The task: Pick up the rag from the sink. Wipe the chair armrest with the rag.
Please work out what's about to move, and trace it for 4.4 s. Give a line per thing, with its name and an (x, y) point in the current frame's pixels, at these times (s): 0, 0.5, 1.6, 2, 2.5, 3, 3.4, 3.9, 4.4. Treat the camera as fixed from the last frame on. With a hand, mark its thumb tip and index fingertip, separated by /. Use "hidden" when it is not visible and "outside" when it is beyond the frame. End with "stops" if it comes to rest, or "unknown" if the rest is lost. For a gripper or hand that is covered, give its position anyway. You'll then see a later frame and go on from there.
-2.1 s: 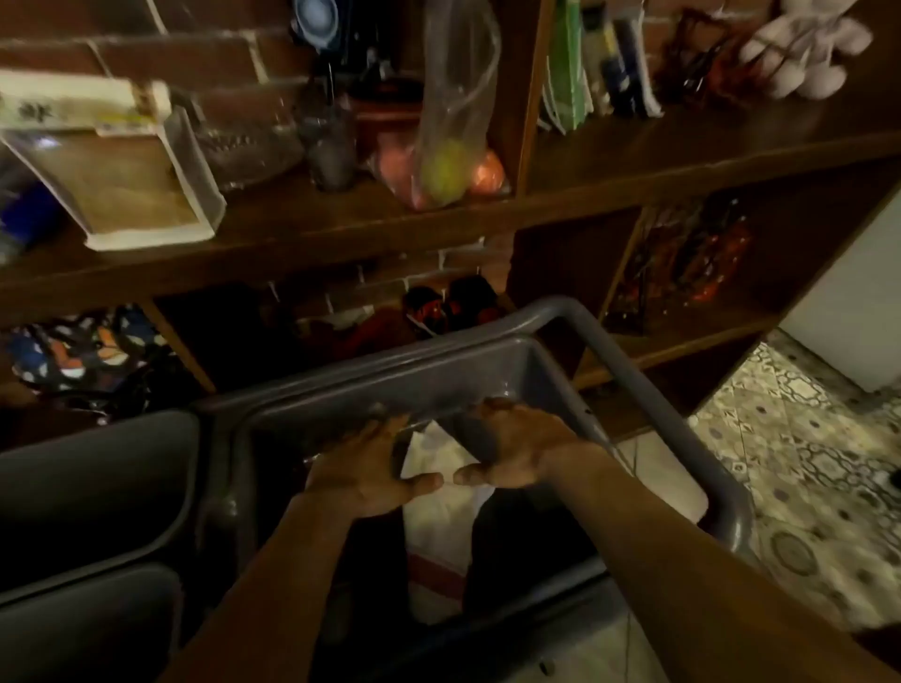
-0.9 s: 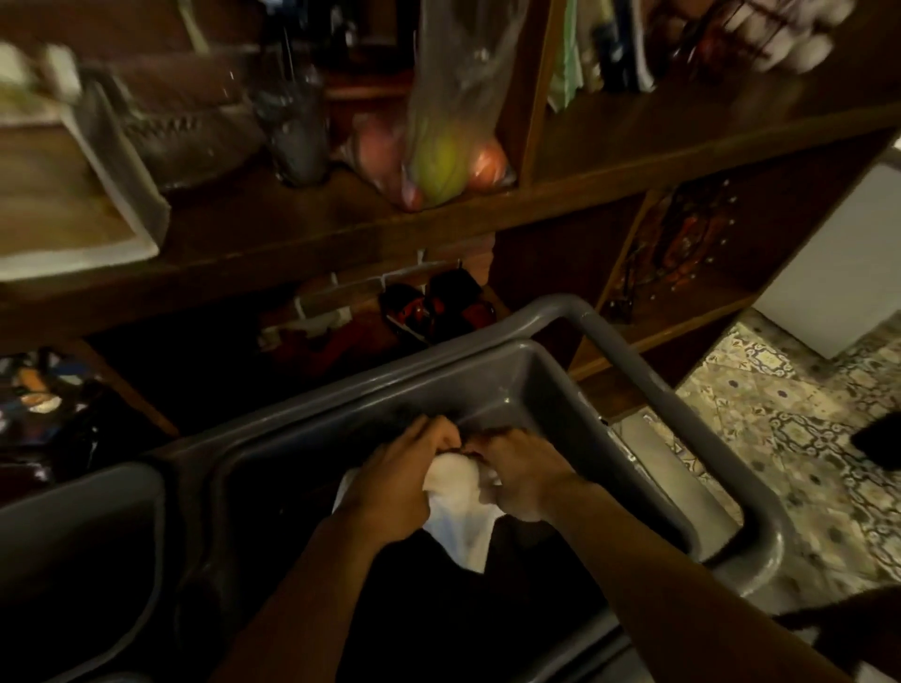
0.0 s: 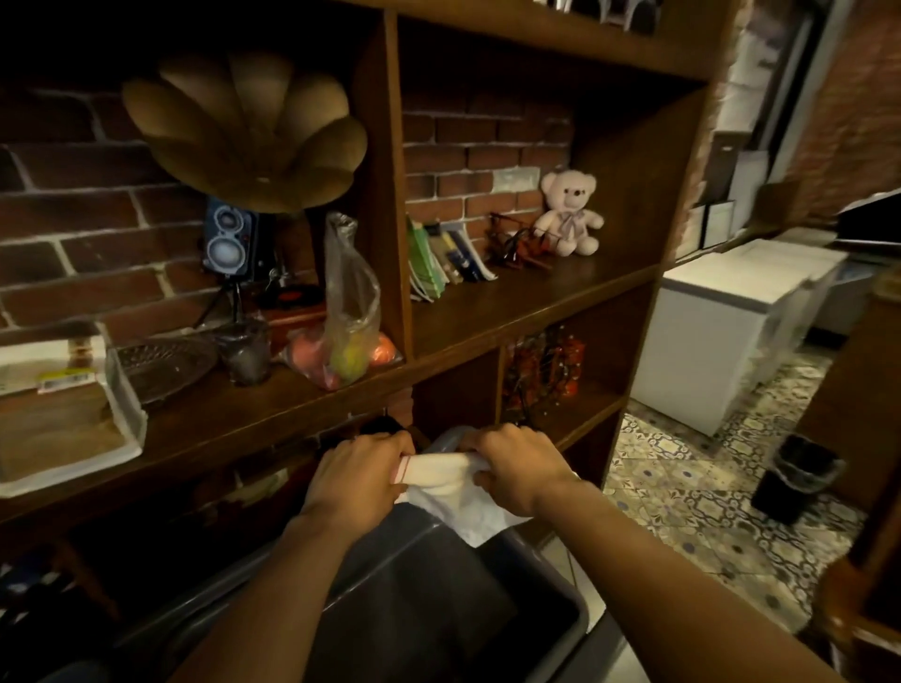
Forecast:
white rag with pink stripe: (448, 489) (550, 483) outside outside (895, 673) outside outside outside outside
left hand: (401, 479)/(411, 453) (512, 477)/(520, 453) outside outside (897, 649)/(890, 639) (873, 679)/(879, 664) outside/(877, 664) outside/(870, 662) outside/(872, 661)
right hand: (470, 467)/(455, 443) (576, 471)/(562, 446) outside outside outside/(894, 663) outside outside outside outside

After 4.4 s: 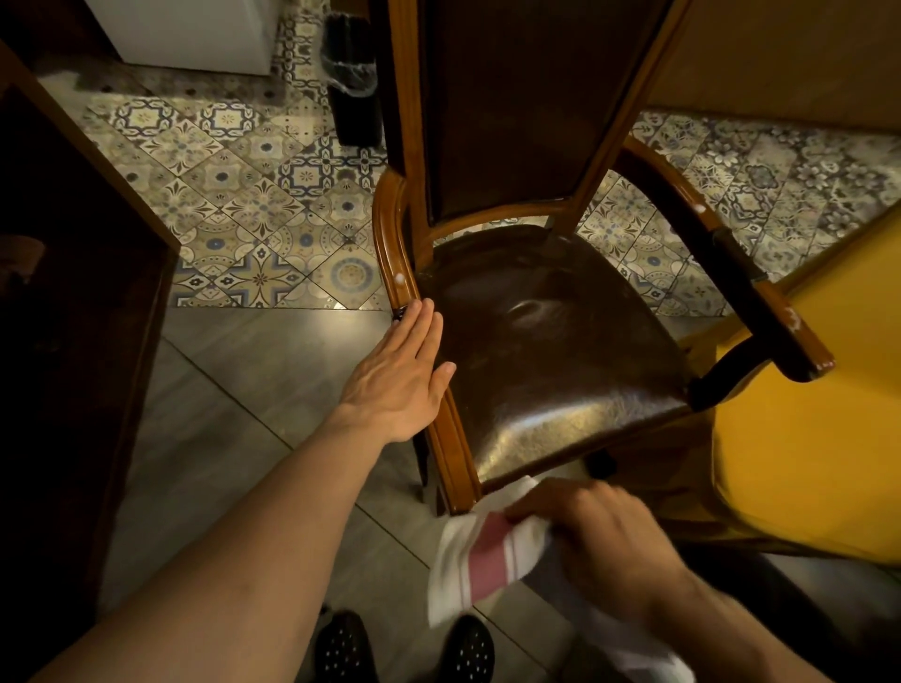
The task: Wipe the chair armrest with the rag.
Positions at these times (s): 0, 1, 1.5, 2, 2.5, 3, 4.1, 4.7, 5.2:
white rag with pink stripe: (504, 552) (388, 277) (375, 252) (369, 219) (375, 234) (392, 267) (492, 268) (740, 153) outside
left hand: (450, 358)/(434, 308) (467, 356)/(433, 303) (461, 355)/(428, 304) (453, 357)/(425, 307) (457, 359)/(426, 306) (461, 357)/(428, 308) (439, 265)/(462, 217) (670, 90)/(728, 36) outside
right hand: (537, 534)/(505, 501) (435, 300)/(378, 276) (426, 277)/(368, 245) (419, 248)/(358, 208) (429, 271)/(369, 228) (432, 305)/(386, 262) (523, 287)/(502, 243) (795, 178)/(793, 146) outside

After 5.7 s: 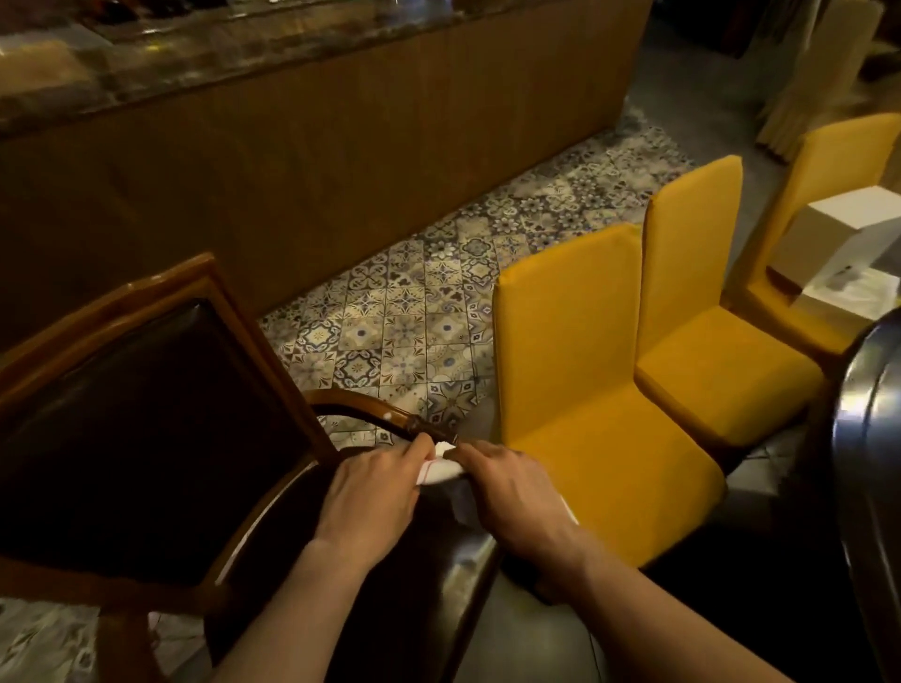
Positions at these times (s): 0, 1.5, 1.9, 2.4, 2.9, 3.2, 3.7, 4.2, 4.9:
white rag with pink stripe: (441, 468) (501, 449) (502, 455) (506, 457) (509, 455) (531, 463) (544, 461) (502, 434) (403, 400)
left hand: (421, 475)/(434, 451) (450, 475)/(440, 408) (445, 477)/(442, 412) (454, 465)/(442, 408) (455, 468)/(442, 409) (455, 470)/(441, 408) (466, 458)/(457, 399) (491, 422)/(516, 406) (352, 404)/(409, 371)
right hand: (453, 481)/(446, 465) (461, 467)/(477, 426) (471, 477)/(481, 432) (489, 490)/(496, 439) (503, 499)/(515, 445) (532, 518)/(546, 463) (561, 490)/(562, 469) (499, 436)/(509, 418) (449, 463)/(476, 423)

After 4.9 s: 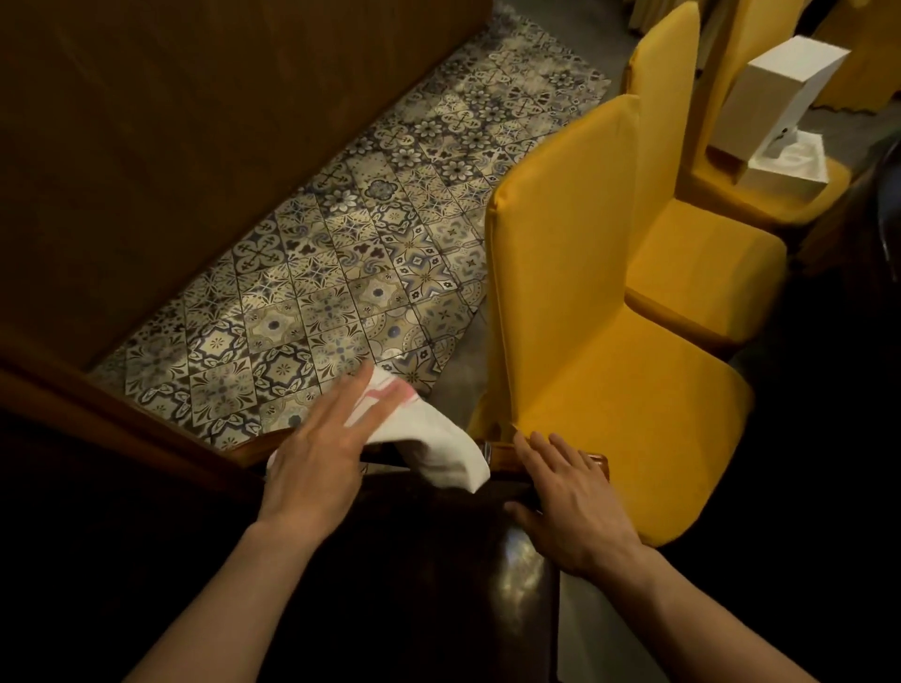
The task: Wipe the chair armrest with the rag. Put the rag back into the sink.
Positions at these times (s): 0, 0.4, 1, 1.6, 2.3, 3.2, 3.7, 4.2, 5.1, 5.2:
white rag with pink stripe: (405, 427) (402, 451) (369, 446) (366, 447) (454, 460) (483, 477) (594, 264) hidden hidden hidden
left hand: (323, 458)/(404, 380) (367, 488)/(410, 415) (317, 485)/(353, 415) (342, 494)/(352, 416) (404, 500)/(444, 434) (444, 513)/(452, 461) (324, 234)/(380, 152) unknown
right hand: (502, 496)/(518, 423) (487, 504)/(507, 435) (491, 511)/(511, 438) (482, 515)/(510, 438) (495, 504)/(538, 431) (587, 500)/(555, 445) outside unknown

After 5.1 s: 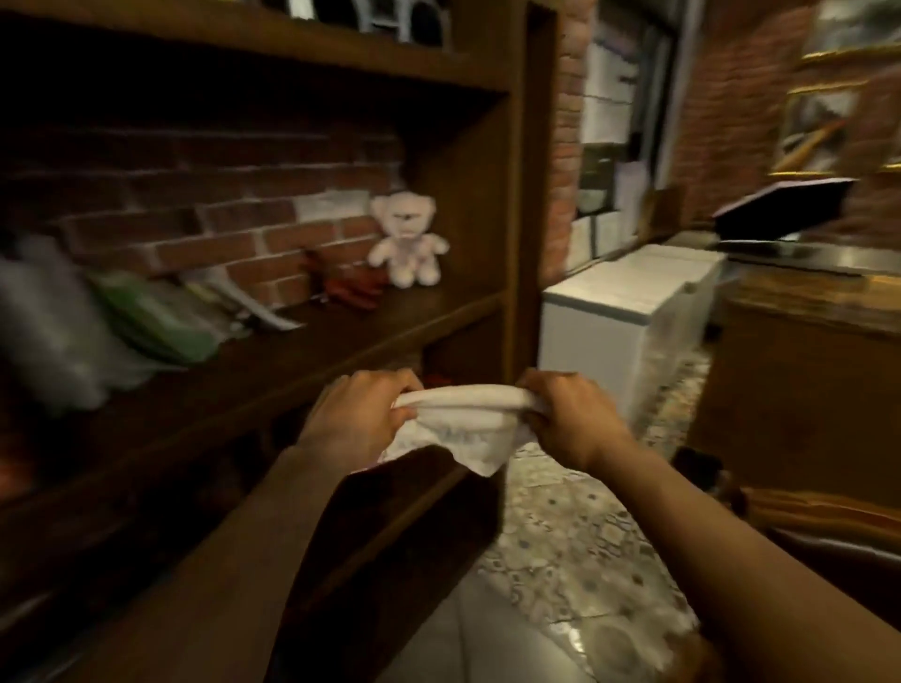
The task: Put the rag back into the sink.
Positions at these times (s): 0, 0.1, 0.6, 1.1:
white rag with pink stripe: (462, 423) (340, 454) outside outside
left hand: (420, 412)/(424, 399) (291, 445)/(293, 431) outside outside
right hand: (521, 414)/(516, 395) (403, 441)/(395, 419) outside outside

